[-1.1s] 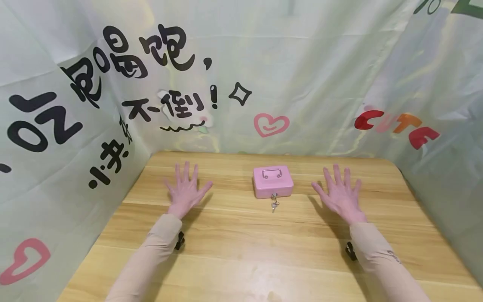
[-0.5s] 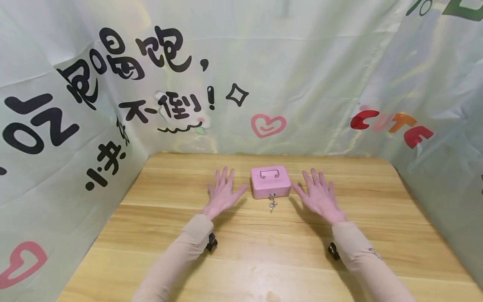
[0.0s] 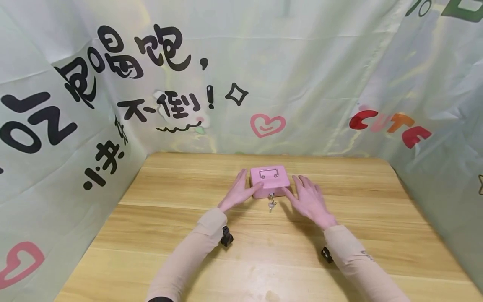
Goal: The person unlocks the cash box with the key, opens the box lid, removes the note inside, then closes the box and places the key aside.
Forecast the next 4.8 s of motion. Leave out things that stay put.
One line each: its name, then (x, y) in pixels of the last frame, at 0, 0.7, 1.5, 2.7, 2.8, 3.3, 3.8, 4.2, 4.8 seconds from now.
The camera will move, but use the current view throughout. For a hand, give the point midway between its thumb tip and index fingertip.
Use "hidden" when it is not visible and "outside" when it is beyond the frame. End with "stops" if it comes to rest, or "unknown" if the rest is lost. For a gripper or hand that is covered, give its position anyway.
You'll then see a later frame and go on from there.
pink cash box: (270, 182) (269, 182) (264, 187) (258, 190) (258, 190) (257, 190) (257, 190) (255, 193) (255, 195)
small silver keys on a ring: (272, 202) (272, 202) (272, 202) (257, 213) (257, 213) (257, 214) (256, 214) (253, 219) (253, 219)
left hand: (258, 176) (261, 177) (255, 182) (248, 185) (248, 185) (248, 185) (247, 186) (246, 187) (245, 190)
right hand: (294, 183) (288, 185) (283, 192) (264, 214) (264, 214) (266, 215) (271, 211) (274, 201) (275, 194)

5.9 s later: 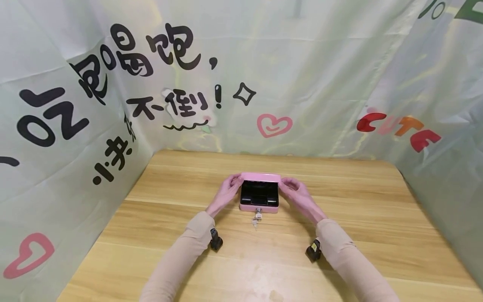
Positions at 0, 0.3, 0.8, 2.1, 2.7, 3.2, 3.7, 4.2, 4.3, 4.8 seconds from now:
left hand: (246, 177) (249, 180) (247, 187) (251, 196) stops
right hand: (283, 184) (283, 178) (281, 183) (263, 194) (260, 197) (260, 198) (261, 198) (261, 197) (261, 196) (266, 194)

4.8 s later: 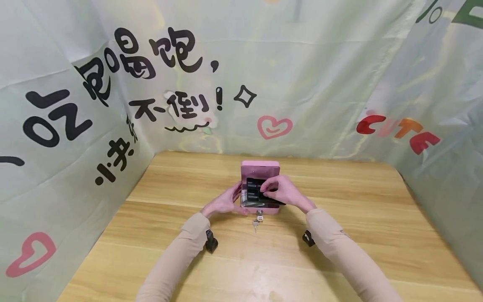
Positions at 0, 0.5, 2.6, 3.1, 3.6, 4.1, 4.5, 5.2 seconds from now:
black coin tray: (265, 191) (284, 192) (303, 188) stops
right hand: (267, 195) (287, 196) (306, 190) (305, 188) (292, 189) (273, 191) (263, 192) (257, 194)

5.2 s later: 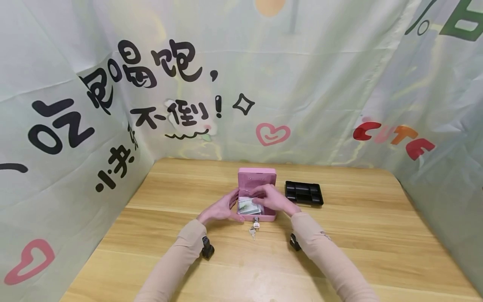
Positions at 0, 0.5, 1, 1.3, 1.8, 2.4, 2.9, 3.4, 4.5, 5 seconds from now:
folded green banknote: (250, 206) (249, 206) (249, 206) (250, 206) (257, 201) (270, 200) (284, 206) (294, 212) (297, 217) (297, 218)
right hand: (255, 199) (254, 200) (253, 201) (256, 200) (264, 195) (278, 196) (292, 201) (302, 205) (303, 212) (303, 212)

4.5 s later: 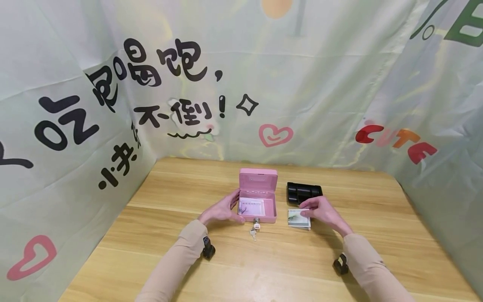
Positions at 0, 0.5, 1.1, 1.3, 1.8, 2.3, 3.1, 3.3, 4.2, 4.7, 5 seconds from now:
right hand: (305, 213) (304, 214) (305, 213) (307, 213) (309, 209) (300, 204) (271, 203) (264, 205) (257, 206) stops

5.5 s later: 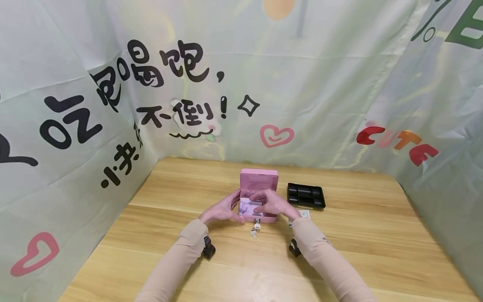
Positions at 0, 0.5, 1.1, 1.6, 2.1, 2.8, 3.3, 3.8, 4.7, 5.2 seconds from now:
folded purple banknote: (252, 207) (252, 206) (253, 206) (257, 204) (267, 201) (294, 209) (308, 213) (317, 215) (326, 220) (324, 221)
right hand: (256, 207) (256, 204) (257, 205) (263, 197) (274, 194) (301, 201) (314, 204) (322, 208) (329, 212) (327, 213)

